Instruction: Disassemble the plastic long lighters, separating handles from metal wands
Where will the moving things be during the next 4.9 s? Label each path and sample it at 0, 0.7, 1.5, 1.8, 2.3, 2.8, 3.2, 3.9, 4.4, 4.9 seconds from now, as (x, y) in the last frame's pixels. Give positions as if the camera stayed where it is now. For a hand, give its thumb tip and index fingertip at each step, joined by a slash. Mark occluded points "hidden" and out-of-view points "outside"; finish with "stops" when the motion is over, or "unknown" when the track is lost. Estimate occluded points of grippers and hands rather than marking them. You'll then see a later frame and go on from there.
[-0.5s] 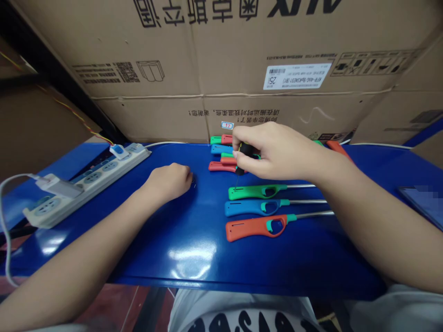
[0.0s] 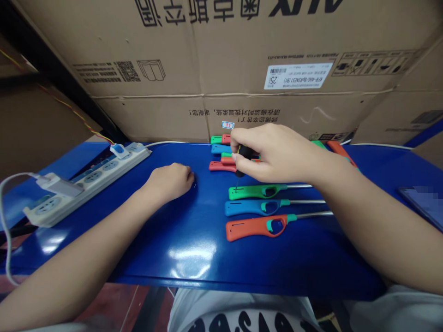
black and yellow screwdriver: (242, 161) (239, 159) (233, 163) (237, 160) (237, 158) (233, 158) (227, 172) (239, 171) (233, 172) (228, 170)
orange-red long lighter: (267, 226) (267, 226) (267, 226) (267, 226) (267, 226) (267, 226) (267, 226) (272, 242) stops
blue long lighter: (262, 207) (262, 207) (262, 207) (262, 207) (262, 207) (262, 207) (262, 207) (267, 219) stops
green long lighter: (262, 191) (262, 191) (260, 192) (261, 191) (260, 191) (260, 193) (265, 201) (266, 201) (264, 202) (261, 204)
left hand: (192, 174)/(185, 182) (233, 196)/(241, 187) (234, 197)/(236, 188) (235, 197)/(238, 187) (234, 197)/(239, 186) (236, 199)/(239, 189) (236, 208)/(240, 197) (246, 249)/(248, 196) (252, 252)/(248, 192) (239, 209)/(242, 200)
right hand: (235, 161)/(238, 159) (234, 157)/(233, 157) (220, 160)/(227, 155) (226, 160)/(230, 157) (229, 159)/(227, 153) (222, 158)/(224, 151) (212, 171)/(219, 169) (226, 169)/(230, 169) (220, 174)/(226, 171) (221, 170)/(220, 167)

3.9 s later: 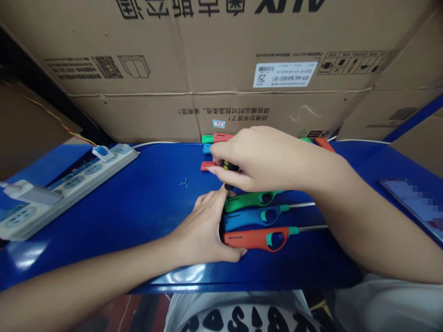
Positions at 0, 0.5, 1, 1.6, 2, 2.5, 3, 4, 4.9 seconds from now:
black and yellow screwdriver: (230, 171) (224, 172) (219, 170) (219, 167) (221, 172) (220, 171) (219, 172) (215, 169) (222, 169)
left hand: (240, 248)/(241, 195) (246, 251)/(241, 191) (232, 209)/(235, 200) (229, 207)/(234, 196) (230, 206)/(232, 195) (229, 207)/(227, 201) (229, 207)/(228, 198) (230, 206)/(230, 197) (230, 207)/(226, 201)
right hand: (216, 169)/(222, 168) (211, 174)/(217, 171) (211, 171)/(211, 167) (211, 168)/(208, 159) (209, 172)/(206, 166) (205, 171)/(210, 167) (207, 173)/(207, 166) (204, 171)/(205, 168) (210, 170)/(211, 161)

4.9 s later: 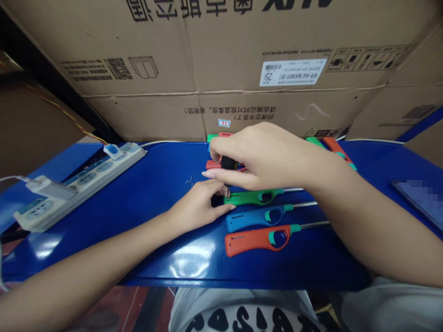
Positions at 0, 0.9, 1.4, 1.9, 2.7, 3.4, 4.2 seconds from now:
black and yellow screwdriver: (228, 167) (229, 169) (250, 131) (248, 138) (256, 155) (240, 151) (232, 155)
red long lighter: (214, 165) (214, 165) (214, 165) (214, 165) (257, 186) stops
left hand: (234, 205)/(231, 199) (234, 205)/(230, 199) (232, 202)/(229, 201) (228, 202)/(226, 202) (233, 202)/(222, 208) (230, 193)/(218, 203) (191, 172)/(184, 182)
right hand: (216, 168)/(217, 160) (218, 166)/(213, 162) (243, 128)/(240, 126) (240, 133)/(240, 134) (247, 155)/(249, 157) (231, 145)/(229, 147) (223, 150)/(224, 152)

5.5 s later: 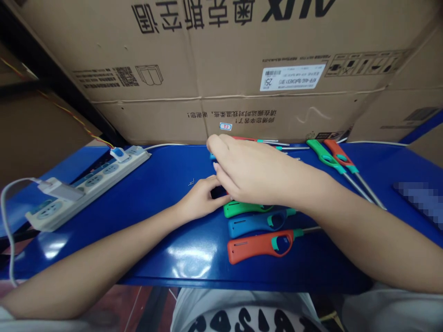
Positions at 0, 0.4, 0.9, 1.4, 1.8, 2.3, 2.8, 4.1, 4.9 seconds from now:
black and yellow screwdriver: hidden (222, 160) (224, 159) (224, 164) (223, 168) (221, 164) (231, 164) (228, 158) (226, 159)
orange-red long lighter: (271, 243) (271, 243) (271, 243) (271, 243) (271, 243) (271, 243) (271, 246) (274, 253) (274, 253)
red long lighter: hidden (236, 192) (251, 192) (251, 194) (251, 194) (247, 196) (255, 190) stops
left hand: (233, 197)/(235, 188) (232, 196)/(235, 188) (229, 199)/(235, 187) (230, 202)/(238, 187) (231, 203)/(240, 186) (243, 217)/(240, 175) (254, 259)/(235, 173) (233, 198)/(235, 187) (235, 199)/(238, 189)
right hand: (218, 164)/(218, 158) (217, 163)/(221, 156) (219, 159)/(220, 155) (215, 164)/(214, 161) (209, 169)/(212, 162) (214, 164)/(213, 158) (219, 162)/(222, 158) (223, 158)/(221, 154) (220, 165)/(218, 155)

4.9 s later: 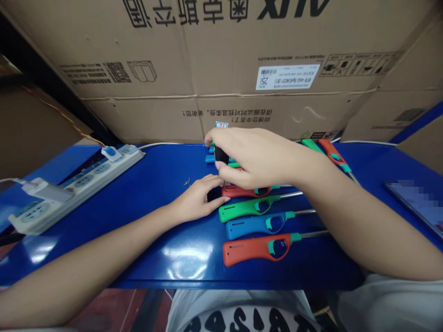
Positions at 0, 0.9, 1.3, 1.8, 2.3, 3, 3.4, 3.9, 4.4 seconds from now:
black and yellow screwdriver: (221, 159) (220, 161) (223, 168) (226, 168) (225, 163) (224, 161) (267, 133) (273, 181) (272, 180)
left hand: (231, 198)/(234, 188) (231, 202)/(233, 190) (230, 200)/(231, 188) (231, 201)/(230, 185) (230, 201)/(227, 191) (230, 201)/(227, 192) (228, 195)/(227, 197) (227, 194)/(221, 197) (226, 194)/(218, 200)
right hand: (215, 164)/(214, 154) (214, 163)/(211, 154) (212, 163)/(212, 160) (210, 167)/(212, 165) (213, 165)/(210, 158) (214, 167)/(212, 157) (252, 142)/(255, 143) (265, 184)/(262, 181) (265, 184)/(263, 183)

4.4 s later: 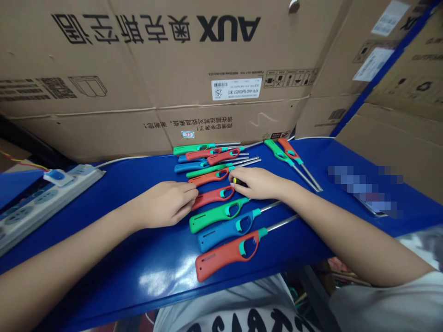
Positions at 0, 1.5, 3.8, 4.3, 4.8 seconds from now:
black and yellow screwdriver: (239, 182) (247, 209) hidden hidden hidden
orange-red long lighter: (238, 249) (242, 257) hidden hidden (279, 150)
blue long lighter: (235, 226) (234, 228) hidden hidden (285, 143)
green long lighter: (224, 212) (222, 213) hidden hidden (291, 141)
left hand: (195, 202)/(189, 209) (168, 182)/(156, 193) (178, 189)/(167, 200) (179, 191)/(167, 201) (187, 191)/(187, 182)
right hand: (233, 186)/(232, 185) (256, 243)/(236, 219) unknown

